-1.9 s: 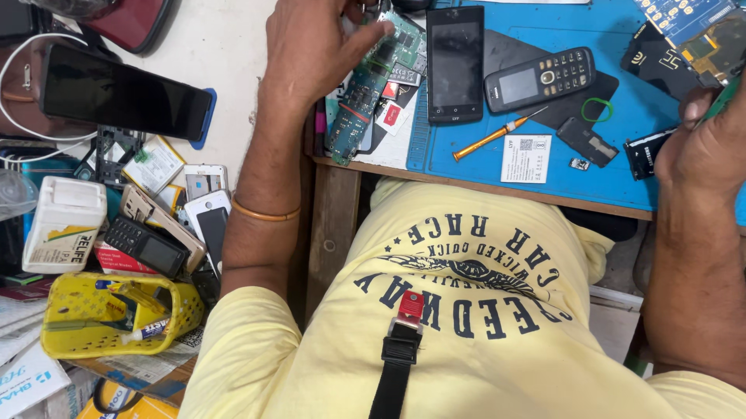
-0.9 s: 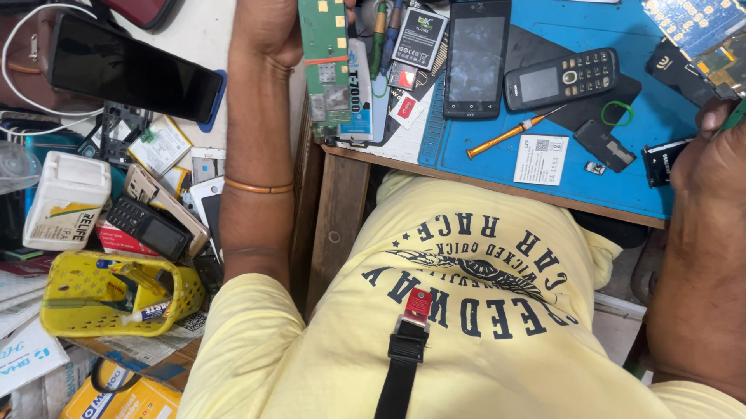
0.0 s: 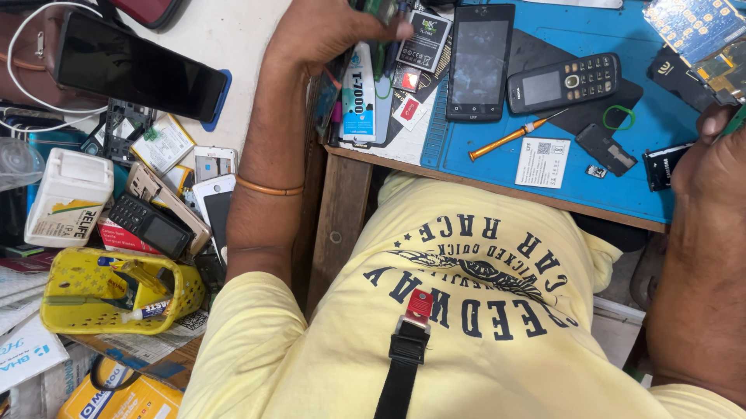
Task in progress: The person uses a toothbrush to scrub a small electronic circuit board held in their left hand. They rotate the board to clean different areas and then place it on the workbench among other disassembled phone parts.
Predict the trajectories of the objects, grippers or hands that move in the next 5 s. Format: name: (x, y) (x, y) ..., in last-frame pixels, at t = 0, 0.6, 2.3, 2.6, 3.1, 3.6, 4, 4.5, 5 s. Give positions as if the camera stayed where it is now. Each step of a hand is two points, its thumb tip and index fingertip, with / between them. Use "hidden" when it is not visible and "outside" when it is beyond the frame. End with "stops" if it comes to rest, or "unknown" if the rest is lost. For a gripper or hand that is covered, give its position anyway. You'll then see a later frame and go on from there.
rubber-banded bundle of green circuit boards: (364, 26) (380, 63) (402, 89) (385, 89) (395, 91) (392, 90) (390, 91) (400, 89) (403, 90)
small blue circuit board: (702, 37) (699, 38) hidden outside (704, 72) (700, 70) stops
left hand: (398, 33)/(382, 24) (393, 31)/(392, 29) (384, 44)/(382, 12) (368, 75)/(349, 45) (393, 73)/(368, 51) (376, 111)/(393, 74) (373, 113)/(384, 72) (382, 75)/(388, 55) (406, 91)/(385, 66)

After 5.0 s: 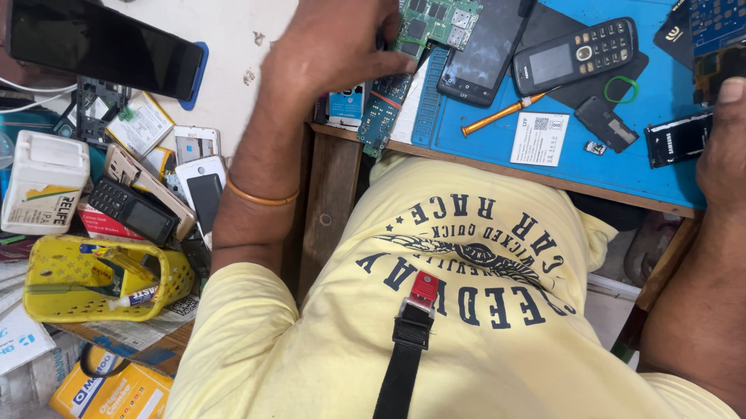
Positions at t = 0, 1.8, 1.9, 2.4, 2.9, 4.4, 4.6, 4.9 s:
rubber-banded bundle of green circuit boards: (402, 66) (347, 12) (376, 23) (342, 27) (426, 8) (418, 42) stops
small blue circuit board: (718, 41) (708, 33) (712, 42) (694, 49) (716, 51) (687, 53) (687, 53) (707, 44)
left hand: (405, 67)/(383, 39) outside (376, 2)/(383, 3) outside (433, 49)/(426, 8) (550, 76)/(565, 26) (607, 68)/(623, 16) (673, 67)/(674, 59)
right hand: (728, 88)/(703, 75) (718, 108)/(705, 95) (721, 112)/(717, 111) (709, 118)/(709, 115) (719, 106)/(741, 107) unknown

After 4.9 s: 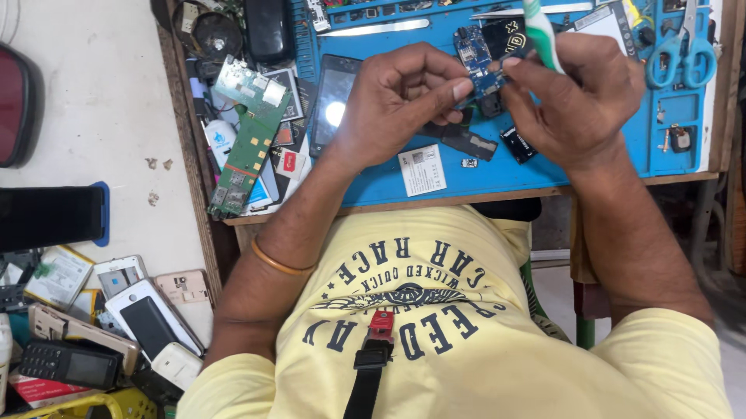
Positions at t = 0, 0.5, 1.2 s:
small blue circuit board: (479, 64) (481, 65) (452, 83)
green and white toothbrush: (540, 33) (473, 46) (490, 69)
left hand: (460, 89)/(462, 81) (458, 108)/(457, 108) (421, 85)/(423, 93)
right hand: (501, 66)/(512, 56) (475, 96)/(478, 92) (488, 95)/(487, 102)

